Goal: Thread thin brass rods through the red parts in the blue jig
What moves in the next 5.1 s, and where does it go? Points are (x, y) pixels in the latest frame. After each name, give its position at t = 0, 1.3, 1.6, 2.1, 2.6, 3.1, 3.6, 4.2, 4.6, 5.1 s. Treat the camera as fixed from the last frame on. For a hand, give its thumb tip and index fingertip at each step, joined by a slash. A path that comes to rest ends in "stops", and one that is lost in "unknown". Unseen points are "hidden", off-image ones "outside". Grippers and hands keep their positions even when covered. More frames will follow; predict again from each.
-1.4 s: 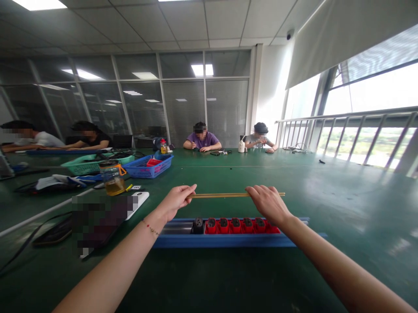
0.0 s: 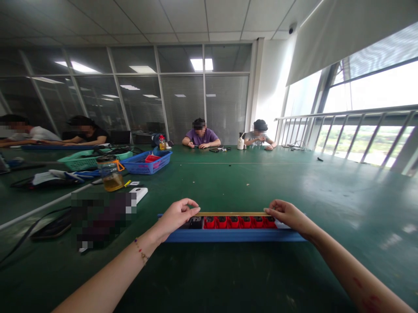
thin brass rod: (232, 213) (230, 214) (229, 213) (211, 186) (226, 201) (226, 205) stops
thin brass rod: (232, 214) (230, 215) (230, 215) (227, 215) (225, 215) (256, 202) (236, 205) (226, 207) stops
left hand: (200, 208)/(199, 208) (191, 211)/(185, 221) (190, 211)/(189, 214) (167, 174)/(170, 172) (192, 198)/(191, 200) (191, 206)/(191, 207) stops
right hand: (266, 210)/(270, 214) (268, 207)/(269, 217) (268, 210)/(269, 217) (275, 211)/(272, 213) (276, 214)/(279, 222) (302, 189)/(302, 199) (279, 202)/(283, 209) (258, 207)/(258, 206) (258, 206)/(257, 206) (276, 224)/(271, 216)

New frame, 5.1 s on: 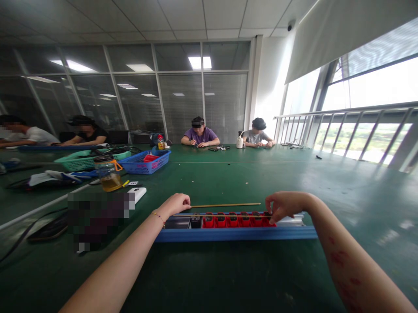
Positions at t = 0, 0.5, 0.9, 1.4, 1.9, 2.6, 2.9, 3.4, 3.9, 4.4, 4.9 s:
thin brass rod: (225, 205) (225, 205) (225, 206) (223, 206) (222, 205) (228, 200) (232, 205) (231, 212) (232, 213) (231, 214) (228, 210)
thin brass rod: (225, 205) (226, 205) (225, 206) (223, 206) (222, 205) (228, 201) (232, 206) (231, 213) (232, 214) (231, 215) (228, 215)
thin brass rod: (223, 216) (232, 205) (226, 206) (223, 207) (222, 205) (228, 202) (233, 207) (232, 214) (232, 215) (231, 215) (226, 216)
left hand: (191, 207)/(189, 207) (191, 206)/(189, 207) (193, 202)/(189, 207) (191, 207)/(190, 207) (186, 208)/(191, 208) (194, 205)/(198, 199) (196, 203)/(197, 201) (197, 210)/(196, 211) (198, 212)/(197, 213) (196, 208)/(195, 212) (192, 209)/(189, 212)
right hand: (275, 222)/(270, 215) (279, 204)/(274, 204) (263, 205)/(259, 205) (256, 204)/(250, 202) (256, 205)/(252, 205) (266, 203)/(262, 198) (271, 200)/(268, 201) (265, 207)/(268, 211) stops

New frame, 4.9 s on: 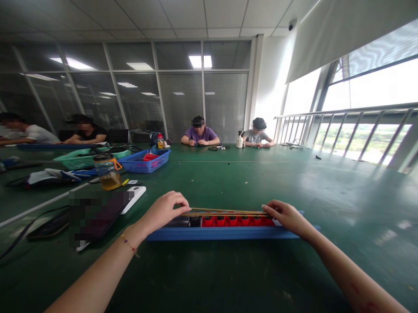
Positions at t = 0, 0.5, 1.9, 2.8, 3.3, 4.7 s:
thin brass rod: (227, 210) (213, 186) (223, 200) (224, 201) (224, 203) (227, 204)
thin brass rod: (227, 214) (225, 214) (245, 196) (225, 201) (224, 203) (227, 204)
thin brass rod: (227, 215) (227, 215) (227, 215) (227, 215) (227, 215) (231, 199)
left hand: (191, 208)/(188, 211) (174, 179)/(174, 178) (188, 203)/(190, 204) stops
right hand: (265, 208)/(266, 212) (273, 207)/(274, 211) (294, 187)/(292, 196) (259, 202)/(256, 202) (258, 204)/(254, 201) (274, 196)/(272, 197)

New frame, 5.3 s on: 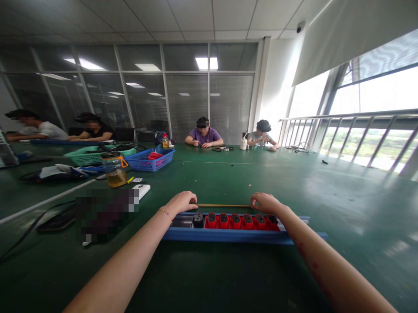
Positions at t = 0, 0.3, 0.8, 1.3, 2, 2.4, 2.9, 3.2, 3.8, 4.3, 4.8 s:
thin brass rod: (226, 206) (226, 206) (225, 200) (235, 200) (234, 212) (234, 214) (233, 214) (233, 213) (220, 184) (228, 203) (229, 205)
thin brass rod: (226, 206) (226, 206) (225, 200) (235, 201) (234, 212) (234, 215) (233, 216) (233, 216) (228, 216) (227, 215) (224, 213)
thin brass rod: (226, 206) (226, 207) (225, 201) (235, 201) (235, 213) (235, 217) (233, 218) (230, 217) stops
left hand: (197, 207)/(195, 205) (195, 205)/(196, 206) (192, 200)/(195, 201) (201, 200)/(202, 201) (198, 206)/(197, 210) (198, 210)/(196, 214) (196, 209)/(192, 215) (196, 211)/(193, 214) (182, 175)/(182, 175) (195, 200)/(194, 201) (194, 204)/(195, 205)
right hand: (255, 206)/(252, 205) (259, 207)/(252, 206) (259, 204)/(256, 206) (267, 202)/(263, 201) (272, 207)/(270, 211) (272, 213)/(271, 216) (272, 212)/(271, 219) (271, 214)/(271, 219) (277, 210)/(275, 207) (274, 217)/(268, 219) (271, 210)/(268, 214)

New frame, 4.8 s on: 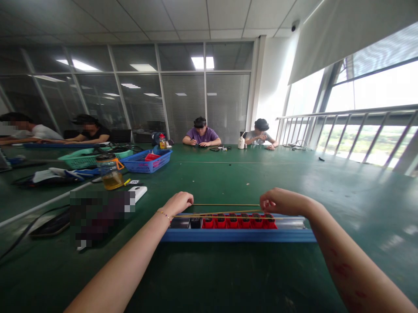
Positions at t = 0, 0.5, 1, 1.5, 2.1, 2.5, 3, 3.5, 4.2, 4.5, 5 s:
thin brass rod: (221, 213) (242, 199) (228, 205) (225, 205) (228, 205) (228, 206) (228, 206) (228, 207) (226, 207) (225, 207) (226, 197)
thin brass rod: (225, 217) (225, 217) (225, 217) (225, 217) (225, 218) (224, 215) (244, 205) (231, 207) (225, 207) (225, 207) (226, 197)
right hand: (268, 209)/(265, 213) (286, 196)/(285, 198) (265, 204)/(261, 204) (260, 208)/(250, 209) (277, 219)/(266, 214) (277, 218)/(267, 215) (298, 198)/(290, 199) (275, 207)/(269, 208) (260, 206)/(253, 206) (262, 209)/(255, 208) (262, 199)/(258, 201)

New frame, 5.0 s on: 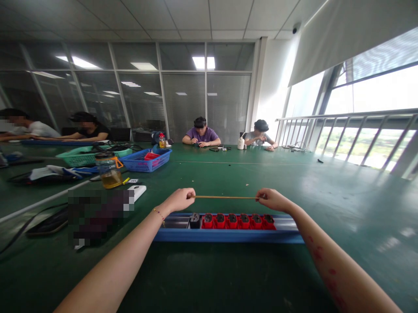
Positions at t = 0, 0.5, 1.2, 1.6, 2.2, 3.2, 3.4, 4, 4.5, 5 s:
thin brass rod: (225, 197) (233, 200) (232, 215) (231, 215) (230, 208) (224, 203) stops
thin brass rod: (225, 197) (233, 201) (232, 216) (231, 216) (226, 216) (224, 217) (224, 217) (223, 218) (241, 204) (231, 204)
thin brass rod: (225, 197) (233, 202) (232, 218) (231, 218) (225, 218) stops
left hand: (194, 199)/(194, 201) (199, 197)/(194, 204) (195, 216)/(193, 215) (193, 215)/(191, 216) (196, 200)/(195, 203) (190, 203)/(191, 204) (189, 205)/(192, 206) (190, 204)/(192, 206) (189, 205)/(191, 206) (194, 203)/(192, 205)
right hand: (261, 200)/(257, 202) (270, 203)/(271, 209) (272, 220)/(274, 217) (272, 219)/(274, 216) (271, 218)/(270, 214) (280, 216)/(275, 218) (282, 222)/(275, 221) (278, 216)/(277, 220) (293, 199)/(288, 199) (272, 203)/(269, 206)

